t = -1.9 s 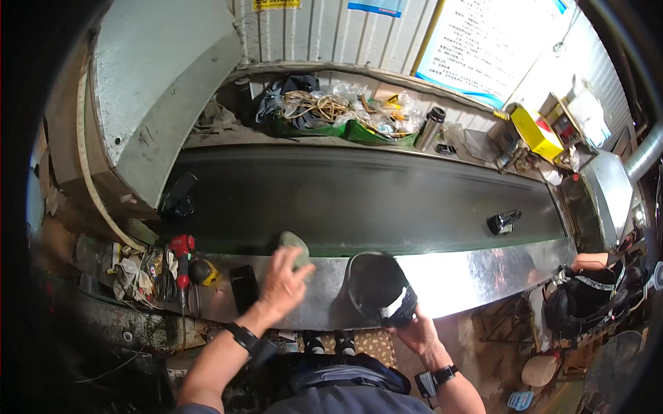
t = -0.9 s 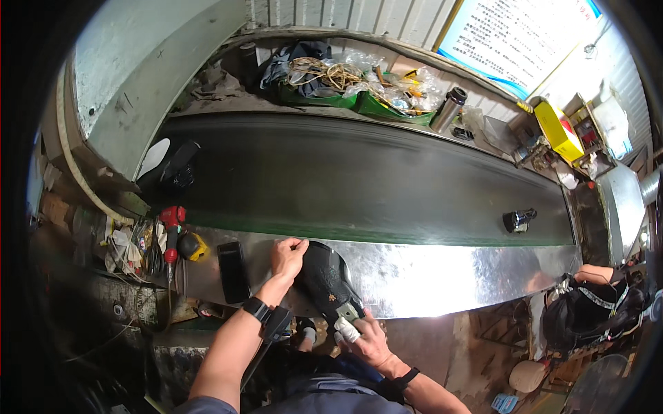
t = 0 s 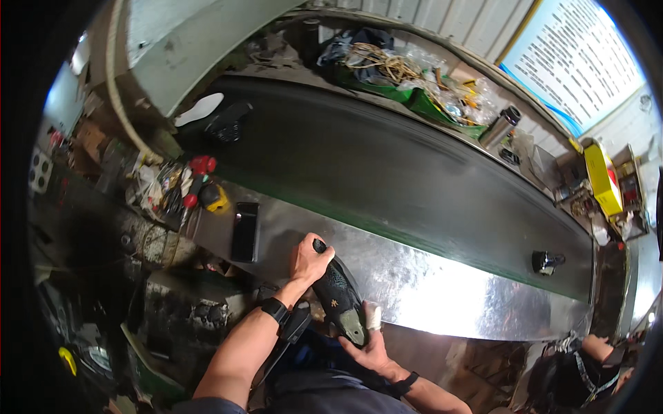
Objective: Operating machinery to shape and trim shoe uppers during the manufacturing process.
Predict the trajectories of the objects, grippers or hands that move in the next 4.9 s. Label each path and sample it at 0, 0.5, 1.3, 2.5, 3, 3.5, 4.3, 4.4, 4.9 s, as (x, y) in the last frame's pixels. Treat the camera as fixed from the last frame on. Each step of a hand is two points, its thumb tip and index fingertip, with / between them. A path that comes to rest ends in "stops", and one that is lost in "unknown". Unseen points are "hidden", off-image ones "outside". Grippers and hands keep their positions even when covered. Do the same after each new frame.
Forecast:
black leather shoe upper: (335, 290) (273, 305) (138, 335) (151, 327) (150, 329) (148, 306) (144, 318) stops
green shoe last with white insole: (347, 316) (291, 349) (157, 366) (169, 359) (170, 363) (191, 330) (159, 361) stops
left hand: (329, 248)/(318, 244) (186, 302)/(177, 298) (115, 394)/(114, 382) (128, 378)/(130, 374) (127, 380)/(130, 374) outside (123, 384)/(121, 366) (122, 384)/(119, 366) (115, 383)/(114, 367)
right hand: (343, 339)/(365, 305) (243, 329)/(242, 316) (118, 373)/(114, 369) (121, 352)/(123, 349) (120, 354)/(122, 353) (234, 302)/(237, 302) (111, 356)/(115, 355) (112, 358)/(115, 356) (123, 360)/(124, 359)

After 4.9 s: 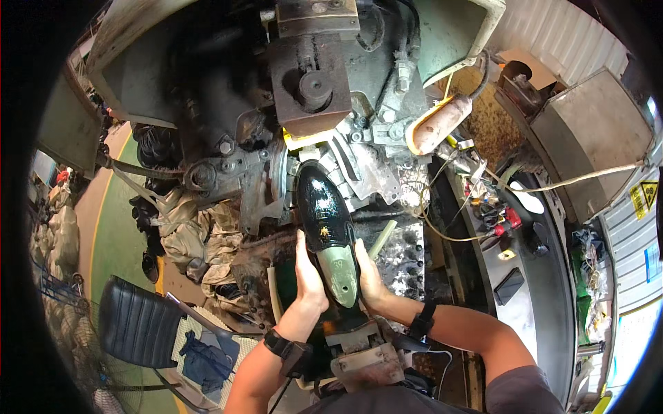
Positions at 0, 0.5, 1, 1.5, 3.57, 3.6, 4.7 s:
black leather shoe upper: (324, 210) (322, 206) (314, 200) (307, 206) (323, 227) (324, 228) (342, 217)
green shoe last with white insole: (338, 269) (336, 265) (332, 253) (325, 252) (341, 262) stops
left hand: (298, 233)/(329, 225) (296, 235)/(323, 226) (361, 262)/(306, 227) (353, 262)/(303, 227) (338, 242)/(320, 216) (338, 243)/(320, 217) (313, 245)/(311, 232)
right hand: (359, 240)/(340, 234) (358, 222)/(330, 223) (377, 279)/(386, 277) (382, 280)/(386, 278) (382, 278)/(386, 278) (382, 278)/(386, 278) (328, 292)/(353, 235)

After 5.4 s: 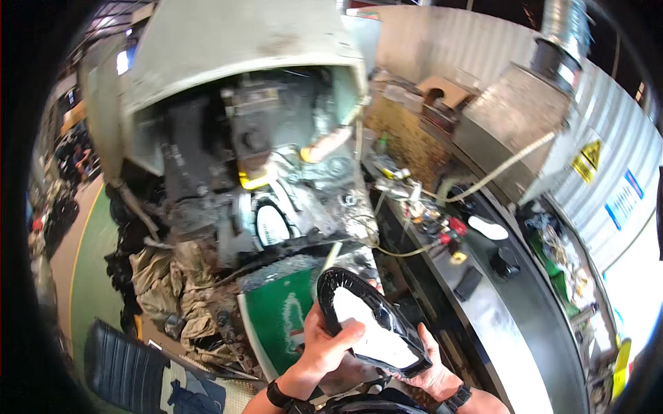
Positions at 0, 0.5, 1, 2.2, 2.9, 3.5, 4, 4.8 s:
black leather shoe upper: (371, 319) (415, 338) (457, 352) (563, 400) (563, 400) (563, 400) (563, 400) hidden
green shoe last with white insole: (369, 329) (417, 348) (465, 348) (563, 392) (563, 392) (563, 392) (563, 392) hidden
black leather shoe upper: (506, 263) (506, 263) (506, 263) (506, 263) (525, 336) (520, 366) (538, 352) (556, 319)
green shoe last with white insole: (488, 228) (488, 228) (488, 228) (488, 228) (488, 228) (505, 275) (519, 333) (565, 296)
left hand: (357, 320)/(356, 279) (474, 292)/(483, 285) (532, 318)/(524, 296) (433, 307)/(429, 301) (487, 250)/(490, 237) (500, 273)/(507, 265) (512, 348)/(518, 348) (561, 304)/(559, 312)
right hand: (424, 324)/(388, 331) (490, 354)/(471, 350) (530, 359)/(514, 353) (509, 298)/(508, 305) (523, 351)/(517, 355) (518, 371)/(515, 376) (537, 353)/(541, 354) (545, 341)/(549, 349)

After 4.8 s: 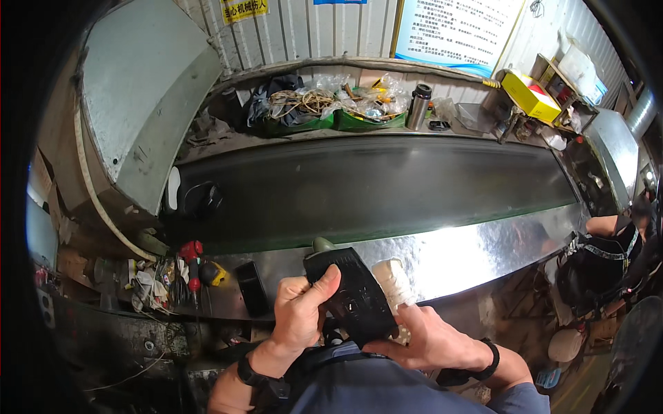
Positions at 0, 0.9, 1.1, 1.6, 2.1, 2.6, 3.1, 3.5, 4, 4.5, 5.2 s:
black leather shoe upper: (352, 295) (374, 236) (359, 242) (350, 271) (343, 273) (353, 293) (323, 305) (256, 390) outside outside outside
green shoe last with white insole: (323, 248) (323, 248) (334, 260) (352, 278) (362, 288) (371, 304) (349, 317) outside outside outside outside
left hand: (332, 269)/(341, 291) (303, 243)/(309, 246) (335, 253)/(336, 246) (301, 238)/(325, 248) (317, 234)/(312, 241) (336, 261)/(316, 260) (292, 275)/(281, 275) (195, 394)/(187, 393) unknown
right hand: (369, 351)/(395, 333) (395, 293)/(400, 249) (410, 308)/(398, 263) (396, 306)/(394, 291) (364, 315)/(378, 279) (371, 326)/(377, 291) (358, 326)/(357, 289) (242, 400)/(243, 393) outside outside outside

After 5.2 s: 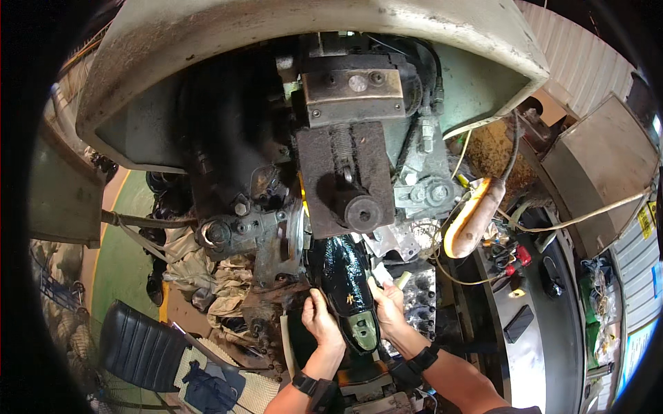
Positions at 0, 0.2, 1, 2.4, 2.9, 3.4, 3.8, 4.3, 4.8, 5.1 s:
black leather shoe upper: (343, 277) (342, 274) (335, 259) (340, 253) (332, 259) (316, 257) (317, 257) (322, 260) (329, 263) (330, 269)
green shoe last with white insole: (360, 328) (361, 325) (357, 319) (359, 308) (351, 297) (337, 300) (337, 303) (345, 312) stops
left hand: (313, 289)/(326, 297) (313, 289)/(327, 295) (320, 297)/(339, 285) (283, 368)/(277, 363) (373, 323)/(319, 292) (368, 317)/(321, 288) (365, 317)/(320, 288) (340, 295)/(318, 282) (370, 313)/(323, 287) (369, 318)/(326, 290)
right hand: (369, 279)/(369, 275) (368, 279)/(369, 275) (378, 287)/(357, 289) (448, 328)/(446, 330) (407, 315)/(411, 314) stops

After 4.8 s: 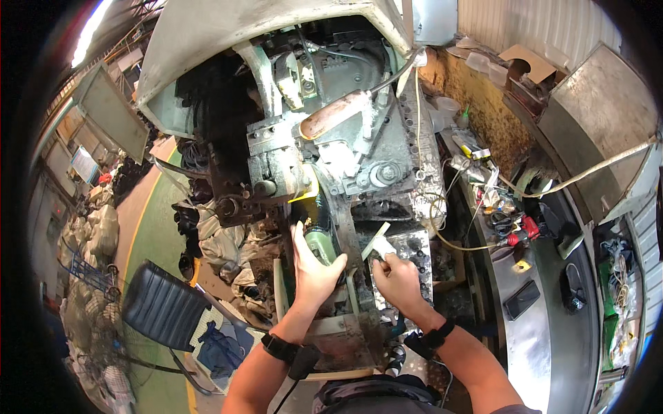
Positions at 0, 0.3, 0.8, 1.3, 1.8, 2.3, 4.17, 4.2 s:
black leather shoe upper: (315, 212) (313, 215) (317, 222) (323, 222) (372, 304) (458, 358) (486, 298) (480, 297)
green shoe last with white insole: (321, 246) (319, 248) (328, 255) (333, 256) (377, 313) (444, 369) (481, 311) (475, 309)
left hand: (339, 251)/(297, 222) (338, 257)/(297, 223) (289, 260)/(286, 250) (289, 250)/(290, 243) (336, 316)/(335, 269) (454, 338)/(478, 317) (486, 317)/(487, 286) (481, 315)/(479, 284)
right hand: (376, 263)/(386, 268) (378, 260)/(386, 266) (368, 261)/(379, 263) (317, 273)/(333, 235) (432, 337)/(394, 331) (492, 387)/(464, 368) (510, 260)/(518, 255) (505, 243)/(516, 240)

